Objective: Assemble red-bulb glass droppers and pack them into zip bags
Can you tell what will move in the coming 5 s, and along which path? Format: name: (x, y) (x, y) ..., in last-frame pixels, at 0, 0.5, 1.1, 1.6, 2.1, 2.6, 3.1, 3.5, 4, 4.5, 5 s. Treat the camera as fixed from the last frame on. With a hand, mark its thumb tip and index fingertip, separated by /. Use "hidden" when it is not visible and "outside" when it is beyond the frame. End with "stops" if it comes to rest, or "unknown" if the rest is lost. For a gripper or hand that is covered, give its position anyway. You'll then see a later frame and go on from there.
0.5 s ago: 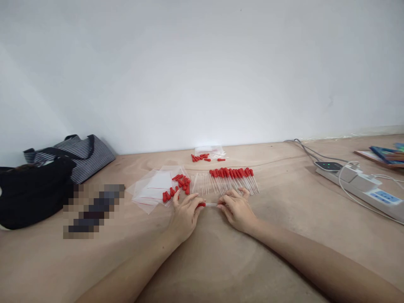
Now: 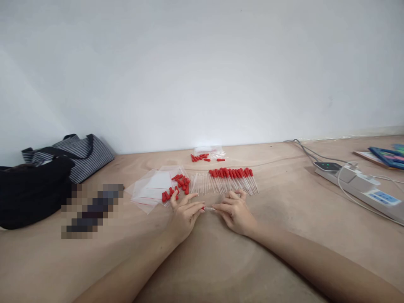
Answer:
red rubber bulb: (201, 210) (201, 212) (199, 207) (202, 198) (219, 171) hidden hidden hidden hidden hidden hidden
glass dropper tube: (213, 210) (211, 211) (211, 206) (215, 201) hidden hidden hidden hidden hidden hidden hidden
red rubber bulb: hidden hidden hidden hidden hidden hidden hidden (189, 179) (201, 213) (202, 208) (201, 207)
glass dropper tube: hidden hidden hidden hidden hidden hidden hidden (213, 195) (218, 208) (216, 205) (213, 208)
left hand: (202, 208)/(207, 209) (204, 210)/(206, 214) (204, 211)/(204, 204) (196, 207)/(197, 197) (189, 205)/(189, 197) (188, 203)/(188, 197) (188, 183)/(188, 180) (190, 181)/(192, 180) (200, 216)/(203, 206) (201, 209)/(206, 208) (201, 208)/(205, 209)
right hand: (217, 210)/(211, 209) (217, 211)/(212, 214) (214, 205)/(213, 210) (218, 203)/(218, 205) (221, 178)/(222, 177) (214, 181)/(215, 183) (213, 183)/(215, 184) (220, 196)/(221, 197) (224, 210)/(226, 206) (224, 204)/(223, 206) (219, 208)/(216, 210)

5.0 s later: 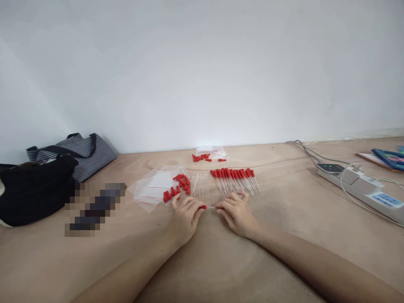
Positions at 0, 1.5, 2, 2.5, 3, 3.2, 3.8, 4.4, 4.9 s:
red rubber bulb: (202, 207) (203, 215) (200, 209) (227, 173) hidden hidden hidden hidden hidden
glass dropper tube: hidden hidden hidden hidden hidden hidden (210, 182) (217, 207) (216, 209)
left hand: (202, 208)/(206, 209) (207, 212)/(207, 217) (203, 211)/(203, 204) (195, 207)/(196, 200) (185, 183)/(180, 185) (188, 179)/(179, 186) (194, 206)/(191, 207) (201, 210)/(205, 209) (200, 206)/(204, 207)
right hand: (220, 208)/(217, 210) (213, 212)/(212, 221) (216, 209)/(218, 213) (228, 178)/(230, 184) (213, 180)/(217, 183) (211, 179)/(214, 180) (212, 179)/(214, 181) (227, 208)/(231, 213) (222, 208)/(222, 210)

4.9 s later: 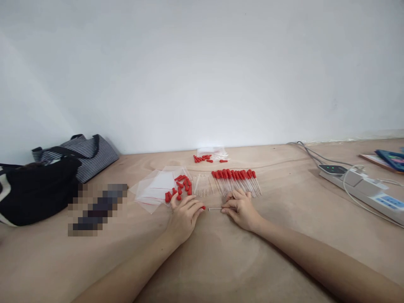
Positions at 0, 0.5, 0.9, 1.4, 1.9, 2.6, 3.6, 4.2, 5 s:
red rubber bulb: (203, 208) (202, 206) (201, 210) (202, 213) (203, 214) (209, 192) (221, 174) hidden hidden
glass dropper tube: (217, 210) (214, 207) (213, 211) (214, 212) (214, 213) (221, 197) hidden hidden hidden
left hand: (201, 207)/(205, 208) (201, 207)/(205, 208) (202, 209)/(205, 212) (204, 211)/(206, 215) (205, 212)/(207, 216) (200, 208)/(200, 196) (190, 198)/(190, 194) (185, 180)/(182, 185) (205, 219)/(206, 212)
right hand: (223, 209)/(223, 211) (222, 208)/(221, 211) (221, 212)/(215, 211) (227, 211)/(217, 211) (220, 211)/(216, 216) (226, 199)/(225, 202) (217, 184)/(219, 185) (215, 181)/(214, 183) (221, 214)/(223, 206)

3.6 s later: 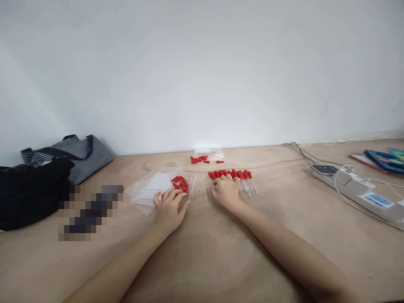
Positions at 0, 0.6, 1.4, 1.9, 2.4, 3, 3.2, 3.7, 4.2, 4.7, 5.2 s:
red rubber bulb: hidden hidden (197, 216) (200, 210) (199, 210) (199, 214) (199, 214) (199, 215) (197, 215) (196, 212) (207, 176)
glass dropper tube: hidden hidden (215, 210) (214, 208) (210, 210) (210, 214) (211, 214) (209, 215) (207, 214) (205, 212) (212, 187)
left hand: (186, 199)/(186, 195) (181, 181)/(178, 187) (201, 220)/(202, 213) (199, 212)/(203, 211) (198, 211)/(202, 210) (200, 213)/(202, 217) (201, 213)/(203, 218) (201, 215)/(202, 218) (202, 214)/(200, 219) (201, 212)/(199, 215) (184, 200)/(179, 190)
right hand: (214, 185)/(215, 186) (212, 182)/(211, 184) (217, 215)/(219, 207) (221, 207)/(220, 210) (217, 210)/(213, 213) (221, 214)/(212, 215) (222, 213)/(214, 216) (214, 213)/(210, 218) (210, 215)/(208, 220) (207, 214)/(206, 217) (213, 187)/(211, 186)

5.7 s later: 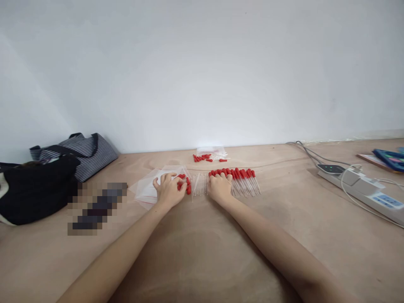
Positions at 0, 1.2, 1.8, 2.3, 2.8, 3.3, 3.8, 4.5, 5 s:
red rubber bulb: hidden (202, 210) (204, 206) (202, 205) (204, 212) (204, 214) (199, 208) (212, 176) hidden
glass dropper tube: hidden (220, 209) (219, 205) (214, 206) (214, 212) (213, 213) (211, 211) hidden hidden
left hand: (184, 183)/(183, 185) (202, 212)/(205, 208) (203, 206)/(207, 207) (203, 206)/(207, 207) (205, 210)/(208, 213) (207, 212)/(208, 216) (202, 207)/(202, 204) (185, 196)/(184, 187) (187, 183)/(183, 188)
right hand: (210, 182)/(211, 183) (226, 209)/(226, 210) (224, 204)/(222, 206) (219, 210)/(214, 209) (219, 214)/(212, 213) (214, 213)/(212, 218) (216, 210)/(215, 213) (215, 183)/(216, 185) (195, 178)/(200, 178)

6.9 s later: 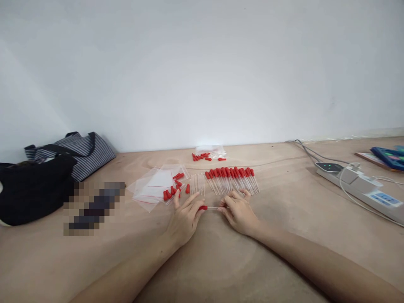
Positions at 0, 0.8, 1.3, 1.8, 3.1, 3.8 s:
left hand: (202, 208)/(206, 206) (205, 211)/(207, 214) (207, 211)/(207, 214) (208, 212)/(208, 217) (196, 205)/(200, 208) (194, 208)/(199, 213)
right hand: (222, 207)/(222, 209) (218, 212)/(218, 216) (218, 209)/(218, 219) (215, 214)/(216, 217) (213, 207)/(214, 211) (213, 209)/(212, 212)

